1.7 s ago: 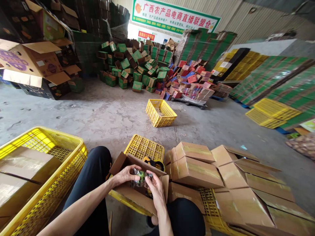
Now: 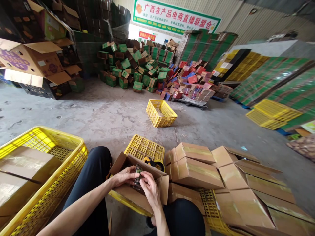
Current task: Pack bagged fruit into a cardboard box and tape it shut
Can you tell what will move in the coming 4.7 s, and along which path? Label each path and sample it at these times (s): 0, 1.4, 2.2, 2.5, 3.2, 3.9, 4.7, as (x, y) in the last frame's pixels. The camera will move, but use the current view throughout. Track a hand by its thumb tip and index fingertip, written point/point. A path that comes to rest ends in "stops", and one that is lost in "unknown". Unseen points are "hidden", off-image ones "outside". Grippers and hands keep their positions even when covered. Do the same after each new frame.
left hand: (139, 174)/(141, 172) (139, 175)/(142, 173) (138, 173)/(141, 173) (138, 172)/(140, 172) (139, 174)/(142, 174) (138, 173)/(141, 167) (139, 182)/(145, 172)
right hand: (142, 179)/(140, 174) (146, 175)/(146, 174) (147, 177)/(148, 169) (143, 181)/(145, 172) (146, 176)/(144, 176) (144, 180)/(150, 165) (147, 174)/(145, 177)

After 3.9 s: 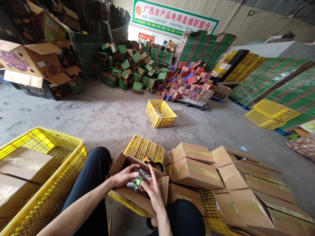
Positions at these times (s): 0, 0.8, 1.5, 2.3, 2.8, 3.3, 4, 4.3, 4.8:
green fruit in clear printed bag: (139, 180) (141, 179) (139, 178) (143, 183) (147, 190) stops
yellow fruit in clear printed bag: hidden hidden hidden (132, 178) (141, 177) (142, 175) (142, 175) (144, 174) (141, 175)
left hand: (137, 174)/(140, 167) (139, 183)/(144, 172) (138, 172)/(139, 174) (130, 179)/(134, 178) (132, 176)/(139, 172) (138, 172)/(140, 167) (137, 167)/(135, 170) (138, 168)/(139, 167) (137, 167)/(134, 169)
right hand: (143, 180)/(150, 165) (147, 174)/(145, 177) (145, 177)/(143, 174) (148, 182)/(144, 179) (145, 177)/(146, 173) (148, 173)/(146, 178) (150, 173)/(147, 178) (151, 173)/(148, 175) (149, 174)/(147, 174)

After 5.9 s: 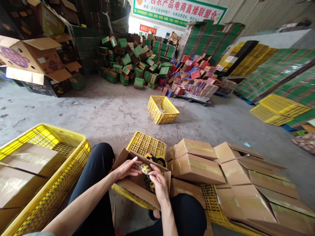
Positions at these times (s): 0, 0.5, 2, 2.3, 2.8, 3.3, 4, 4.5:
left hand: (137, 156)/(142, 163) (140, 167)/(142, 164) (140, 164)/(141, 167) (139, 159)/(143, 162) (140, 163)/(142, 162) (140, 167)/(139, 164) (141, 172)/(144, 163) (141, 170)/(144, 165)
right hand: (150, 174)/(149, 175) (149, 179)/(149, 181) (152, 170)/(150, 168) (154, 170)/(151, 168) (150, 171)/(148, 168) (154, 172)/(152, 166) (149, 172)/(149, 167) (149, 171)/(148, 167)

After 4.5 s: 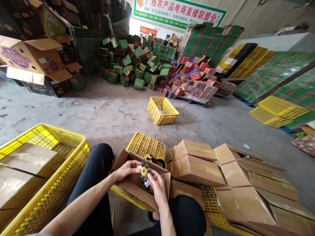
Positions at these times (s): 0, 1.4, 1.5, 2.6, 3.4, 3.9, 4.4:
left hand: (141, 171)/(144, 166) (141, 169)/(140, 167) (141, 169)/(141, 169) (141, 176)/(146, 171) (141, 170)/(144, 171) (141, 169)/(142, 171) (141, 169)/(138, 169)
right hand: (148, 173)/(148, 168) (151, 171)/(151, 172) (152, 171)/(152, 172) (155, 169)/(152, 169) (154, 171)/(153, 168) (151, 171)/(148, 169) (154, 170)/(151, 169)

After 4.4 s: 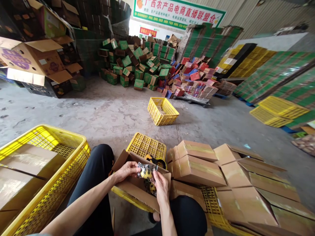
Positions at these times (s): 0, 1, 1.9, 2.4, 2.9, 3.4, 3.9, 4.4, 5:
left hand: (141, 170)/(138, 170) (141, 167)/(142, 167) (140, 167)/(138, 164) (141, 174)/(144, 163) (141, 176)/(144, 166) (141, 178)/(144, 169) (141, 173)/(145, 163) (140, 174)/(143, 159) (141, 174)/(143, 167)
right hand: (154, 171)/(151, 169) (155, 171)/(153, 169) (153, 171)/(152, 167) (148, 174)/(151, 165) (148, 175)/(150, 166) (147, 174)/(148, 167) (147, 175)/(150, 165) (146, 175)/(153, 163) (153, 171)/(152, 171)

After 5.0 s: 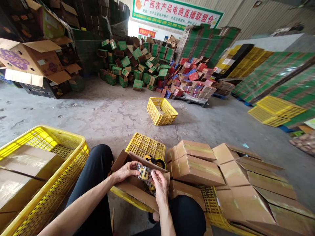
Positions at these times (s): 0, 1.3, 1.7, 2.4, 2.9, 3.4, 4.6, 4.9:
left hand: (140, 174)/(142, 167) (137, 161)/(140, 164) (140, 168)/(141, 166) (140, 174)/(142, 163) (140, 175)/(143, 165) (139, 167)/(141, 163) (139, 174)/(142, 159) (139, 174)/(142, 159)
right hand: (152, 171)/(151, 170) (146, 174)/(148, 168) (143, 178)/(145, 166) (143, 178)/(144, 168) (146, 176)/(148, 168) (147, 176)/(149, 169) (146, 177)/(149, 165) (155, 170)/(145, 170)

